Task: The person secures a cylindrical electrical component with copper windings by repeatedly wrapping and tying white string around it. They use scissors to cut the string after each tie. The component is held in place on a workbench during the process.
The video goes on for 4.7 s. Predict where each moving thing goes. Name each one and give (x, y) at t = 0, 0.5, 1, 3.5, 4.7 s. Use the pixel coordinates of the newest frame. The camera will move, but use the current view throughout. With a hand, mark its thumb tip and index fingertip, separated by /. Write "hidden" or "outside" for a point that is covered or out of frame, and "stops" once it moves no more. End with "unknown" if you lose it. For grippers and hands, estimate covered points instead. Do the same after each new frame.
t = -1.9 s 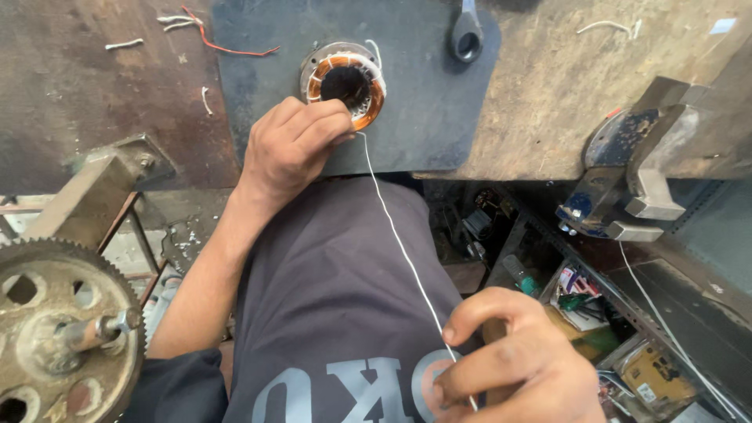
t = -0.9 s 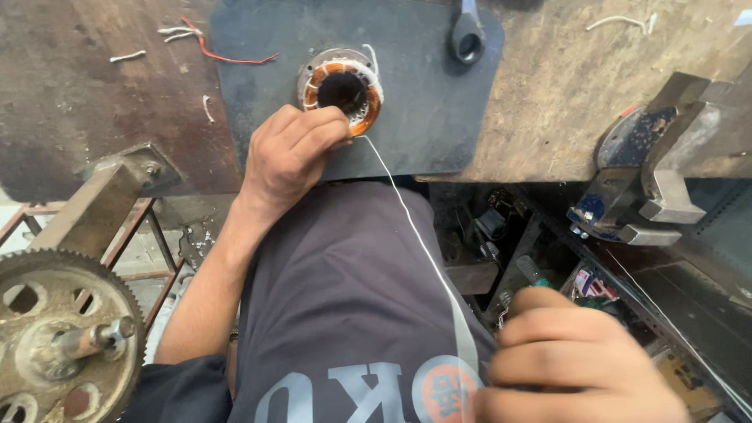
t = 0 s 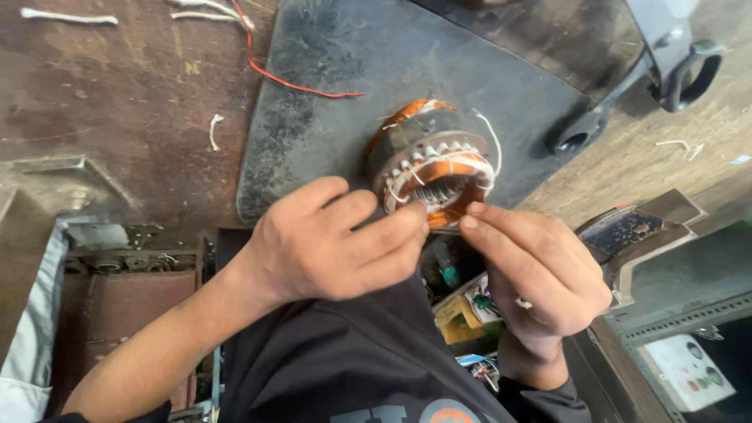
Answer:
cylindrical stator with copper windings: (431, 165) (435, 163) (433, 162) (427, 142) (434, 159)
long white lacing string: (452, 230) (454, 222) (471, 251) (432, 219) (451, 177)
left hand: (404, 231)/(408, 231) (409, 228)/(399, 240) (400, 226)/(399, 231) (390, 167)/(402, 176) (384, 176)/(406, 179)
right hand: (479, 241)/(477, 217) (469, 233)/(466, 206) (469, 246)/(448, 203) unknown

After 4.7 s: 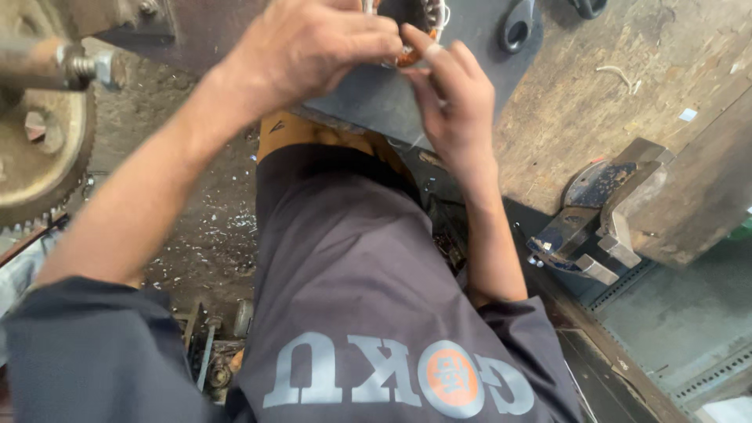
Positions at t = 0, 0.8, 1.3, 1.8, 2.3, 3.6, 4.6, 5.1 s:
cylindrical stator with copper windings: (408, 21) (398, 10) (388, 15) (390, 21) (392, 30) (395, 26) (386, 24) (389, 13)
long white lacing string: (425, 56) (400, 76) (437, 169) (497, 194) (435, 70) (426, 92) (380, 111) (371, 132)
left hand: (372, 45)/(388, 45) (362, 51)/(375, 43) (356, 56)/(369, 48) (348, 61)/(373, 56) (360, 83)/(366, 76) (364, 74)/(358, 72) (345, 72)/(365, 60) (363, 58)/(364, 51)
right hand: (418, 69)/(420, 32) (471, 76)/(434, 56) (508, 260)/(512, 252) (608, 296)/(625, 291) (460, 63)/(461, 61) (431, 79)/(409, 45) (379, 126)/(386, 108) (390, 219)/(396, 227)

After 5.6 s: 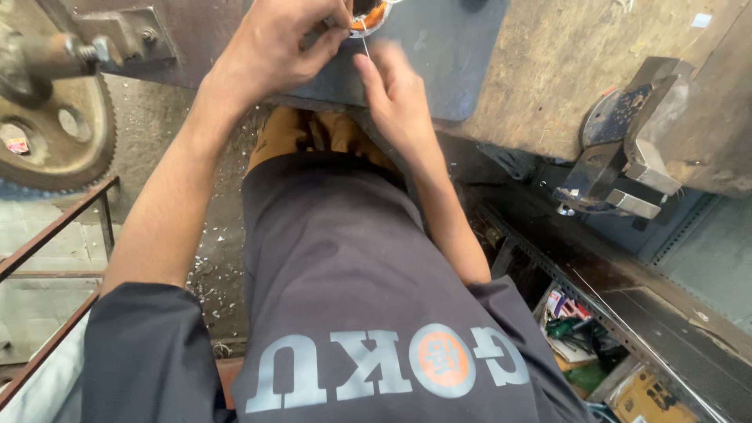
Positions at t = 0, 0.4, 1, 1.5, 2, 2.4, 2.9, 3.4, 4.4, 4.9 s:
long white lacing string: (365, 47) (379, 56) (392, 53) (384, 32) (398, 52) (422, 67) (468, 142) (477, 146) (482, 90) (409, 101)
right hand: (359, 63)/(367, 59) (431, 63)/(398, 69) (372, 42)/(372, 18) (366, 28)/(362, 3) outside (501, 93)/(471, 112) (566, 214)/(573, 208) (510, 44)/(515, 32) (400, 22)/(385, 14) (450, 16)/outside

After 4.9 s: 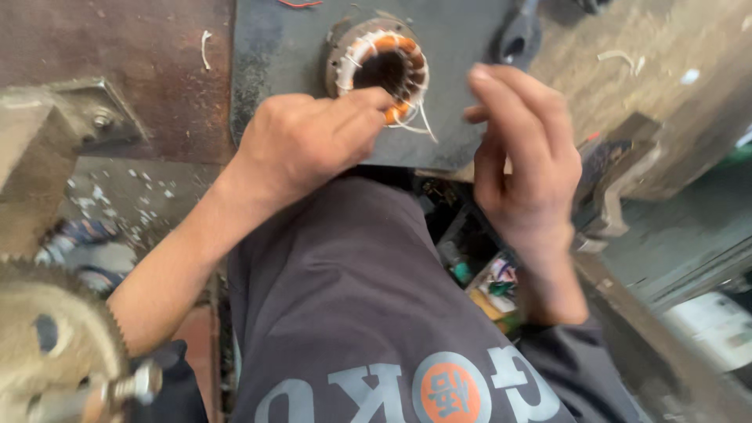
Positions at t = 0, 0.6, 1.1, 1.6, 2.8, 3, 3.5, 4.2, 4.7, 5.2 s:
cylindrical stator with copper windings: (378, 71) (382, 99) (371, 92) (377, 91) (374, 61) (370, 53) (368, 81) (376, 78) stops
long white lacing string: (421, 122) (421, 122) (365, 99) hidden (381, 84) (380, 71) (343, 114) (376, 81) (377, 85) (376, 98)
left hand: (367, 124)/(367, 119) (353, 108)/(356, 105) (355, 98)/(367, 100) (351, 103)/(365, 100) (346, 92)/(363, 92) (347, 92)/(360, 86) (340, 117)/(349, 112) (346, 119)/(358, 109) (341, 120)/(361, 110) (348, 127)/(366, 107)
right hand: (480, 130)/(468, 94) (408, 227)/(419, 235) (381, 107)/(386, 94) unknown

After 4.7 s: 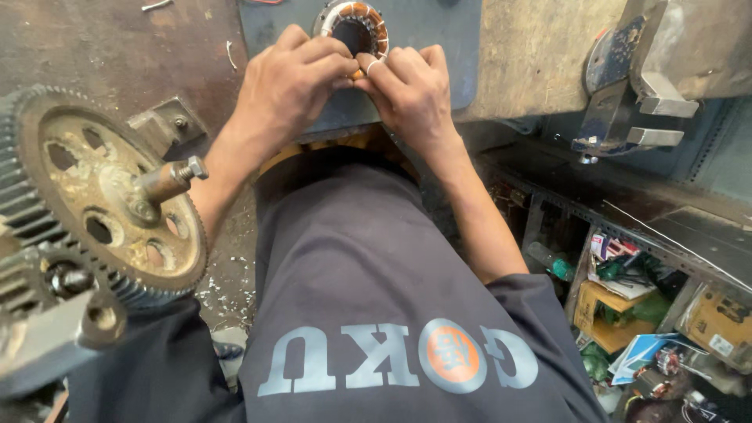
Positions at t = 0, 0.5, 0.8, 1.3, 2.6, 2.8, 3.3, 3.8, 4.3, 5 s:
cylindrical stator with copper windings: (351, 35) (351, 36) (350, 38) (344, 31) (351, 49) (351, 49) (351, 49) (351, 49) (351, 49) (379, 50)
long white lacing string: (371, 67) (374, 81) (372, 72) hidden (368, 75) (377, 79) (385, 80) (390, 62) (396, 71) (460, 66)
left hand: (342, 86)/(352, 68) (348, 87)/(352, 59) (349, 73)/(354, 60) (362, 73)/(377, 50) (359, 94)/(351, 87) (378, 94)/(374, 85) (367, 89)/(375, 75) (388, 67)/(396, 46) (369, 80)/(380, 69) (423, 60)/(431, 49)
right hand: (353, 80)/(361, 57) (387, 78)/(384, 65) (364, 77)/(380, 84) (368, 75)/(380, 62) (375, 76)/(376, 70) (374, 76)/(371, 70) (362, 67)/(364, 57) (353, 49)/(372, 34) (392, 64)/(376, 49) (424, 36)/(408, 17)

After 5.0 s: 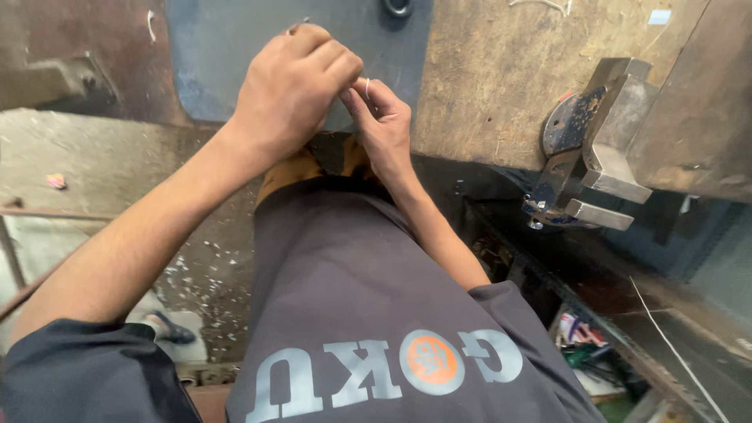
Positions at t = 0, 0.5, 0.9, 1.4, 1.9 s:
cylindrical stator with copper windings: (308, 59) (334, 63) (330, 61) (326, 69) (317, 66)
long white lacing string: (367, 88) (399, 84) (393, 79) (374, 75) (366, 76)
left hand: (343, 77)/(351, 68) (381, 92)/(376, 69) (391, 81)/(381, 64) (369, 80)/(371, 60) (352, 80)/(364, 55)
right hand: (321, 47)/(315, 26) (376, 34)/(370, 31) (364, 40)/(365, 30) (364, 40)/(357, 41) (364, 48)/(354, 60)

